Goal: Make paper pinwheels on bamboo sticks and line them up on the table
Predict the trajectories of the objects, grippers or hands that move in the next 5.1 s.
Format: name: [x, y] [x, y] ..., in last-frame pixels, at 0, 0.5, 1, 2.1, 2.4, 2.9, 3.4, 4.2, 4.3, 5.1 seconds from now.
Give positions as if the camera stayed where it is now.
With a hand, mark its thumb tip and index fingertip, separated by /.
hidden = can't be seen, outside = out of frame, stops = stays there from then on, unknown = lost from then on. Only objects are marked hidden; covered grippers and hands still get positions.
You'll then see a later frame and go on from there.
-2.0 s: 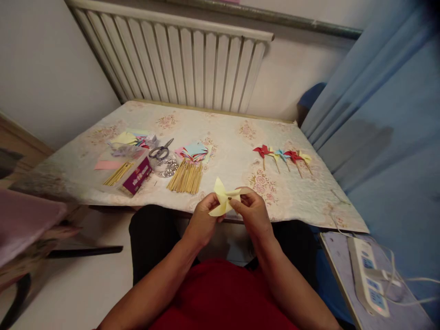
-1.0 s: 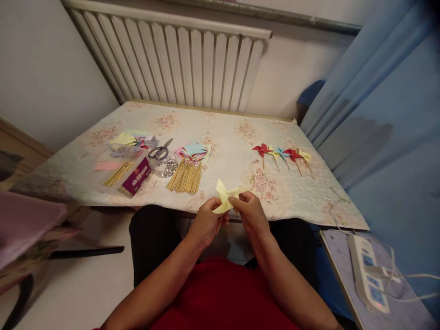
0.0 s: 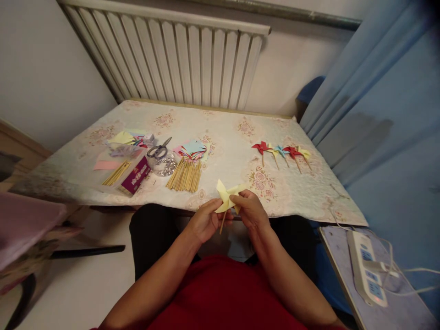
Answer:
yellow paper pinwheel on a stick: [228, 197] [226, 200] [226, 201] [231, 199] [231, 198] [231, 197] [231, 193] [225, 178] [227, 178] [263, 171]
left hand: [224, 200]/[227, 201] [229, 208]/[229, 205] [232, 212]/[229, 210] [231, 217]/[228, 218] [231, 216]/[228, 219] [231, 215]/[228, 218] [230, 212]/[226, 216] [230, 194]/[226, 199] [232, 194]/[229, 200] [224, 190]/[225, 188]
right hand: [230, 197]/[230, 192] [230, 198]/[230, 196] [230, 199]/[230, 197] [233, 198]/[234, 194] [234, 197]/[234, 194] [234, 196]/[235, 193] [248, 184]/[246, 186] [228, 208]/[227, 208] [229, 208]/[228, 208] [262, 193]/[261, 195]

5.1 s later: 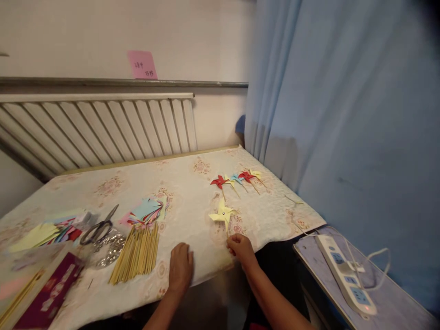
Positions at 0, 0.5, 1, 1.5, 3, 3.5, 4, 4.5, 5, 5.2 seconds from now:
yellow paper pinwheel on a stick: [223, 214] [259, 195] [269, 187] [271, 181] [258, 177] [258, 176] [263, 174] [258, 176] stops
left hand: [190, 253]/[191, 249] [189, 244]/[190, 241] stops
right hand: [229, 241]/[229, 243] [266, 214]/[265, 217] [276, 203]/[275, 205] [277, 197]/[276, 199] [267, 190]/[266, 191] [266, 189]/[266, 190] [269, 188]/[268, 189] [266, 189]/[266, 190] stops

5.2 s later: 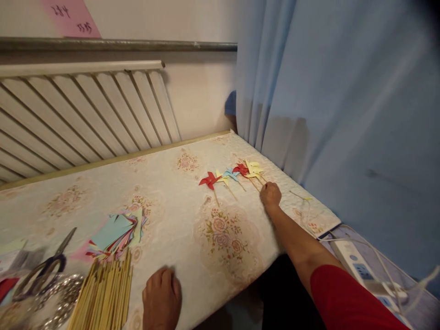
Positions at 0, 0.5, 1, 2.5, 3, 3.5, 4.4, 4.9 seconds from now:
bamboo stick: hidden hidden hidden [129, 280] [127, 283] [138, 294] [147, 294] [145, 287]
left hand: [173, 277]/[173, 272] [173, 282]/[175, 278] [173, 291]/[174, 287] [117, 314]/[125, 303] [109, 320]/[120, 306] [132, 318]/[134, 324] [138, 321]/[140, 324] [126, 316]/[134, 308]
right hand: [266, 186]/[266, 186] [269, 201]/[267, 198] [240, 242]/[239, 237] [223, 257]/[223, 254] stops

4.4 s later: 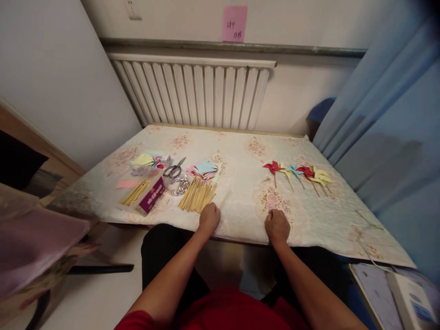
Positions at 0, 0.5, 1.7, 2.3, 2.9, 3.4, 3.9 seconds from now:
bamboo stick: [223, 202] [219, 199] hidden [204, 201] stops
left hand: [217, 210]/[218, 212] [211, 205]/[211, 206] [217, 195]/[218, 197] [211, 189]/[212, 191] [209, 186]/[208, 189] stops
right hand: [272, 214]/[271, 213] [272, 214]/[271, 213] [270, 214]/[270, 212] [242, 186]/[242, 187] [204, 173]/[202, 171] [204, 173]/[203, 174] [203, 175]/[203, 175]

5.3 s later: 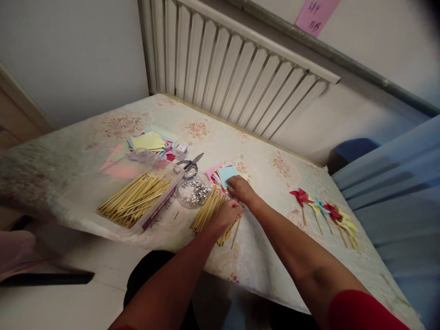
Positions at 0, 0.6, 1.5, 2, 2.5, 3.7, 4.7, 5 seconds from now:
light blue paper square: [228, 175] [229, 175] [244, 165] [253, 184] [249, 197] [255, 197] stops
left hand: [241, 209]/[240, 213] [241, 208]/[240, 212] [239, 205]/[239, 208] [236, 188]/[241, 190] [245, 197]/[246, 191] [244, 196]/[243, 194] [251, 209]/[257, 200] [250, 206]/[250, 206]
right hand: [229, 187]/[227, 186] [234, 177]/[231, 179] [255, 165]/[253, 165] [266, 184]/[268, 186] [260, 197]/[261, 196] [255, 199]/[258, 193] [259, 200]/[261, 194] [257, 203]/[260, 197]

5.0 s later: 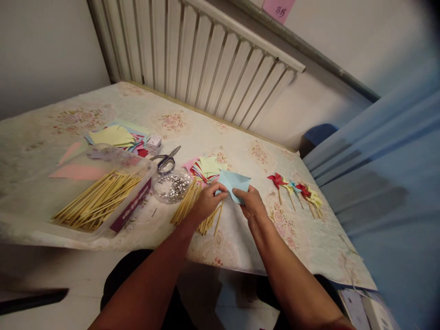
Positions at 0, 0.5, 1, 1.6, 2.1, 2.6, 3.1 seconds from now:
light blue paper square: [234, 186] [230, 187] [229, 188] [228, 189] [228, 187] [229, 183] [223, 186]
left hand: [226, 194]/[227, 194] [225, 193]/[223, 196] [224, 193]/[221, 195] [222, 193]/[220, 194] [224, 190]/[218, 181] [229, 194]/[228, 191] [224, 191]/[224, 192]
right hand: [233, 190]/[236, 185] [231, 191]/[232, 186] [229, 192]/[231, 187] [227, 193]/[229, 188] [228, 190]/[231, 186] [230, 186]/[233, 184] [223, 190]/[227, 186]

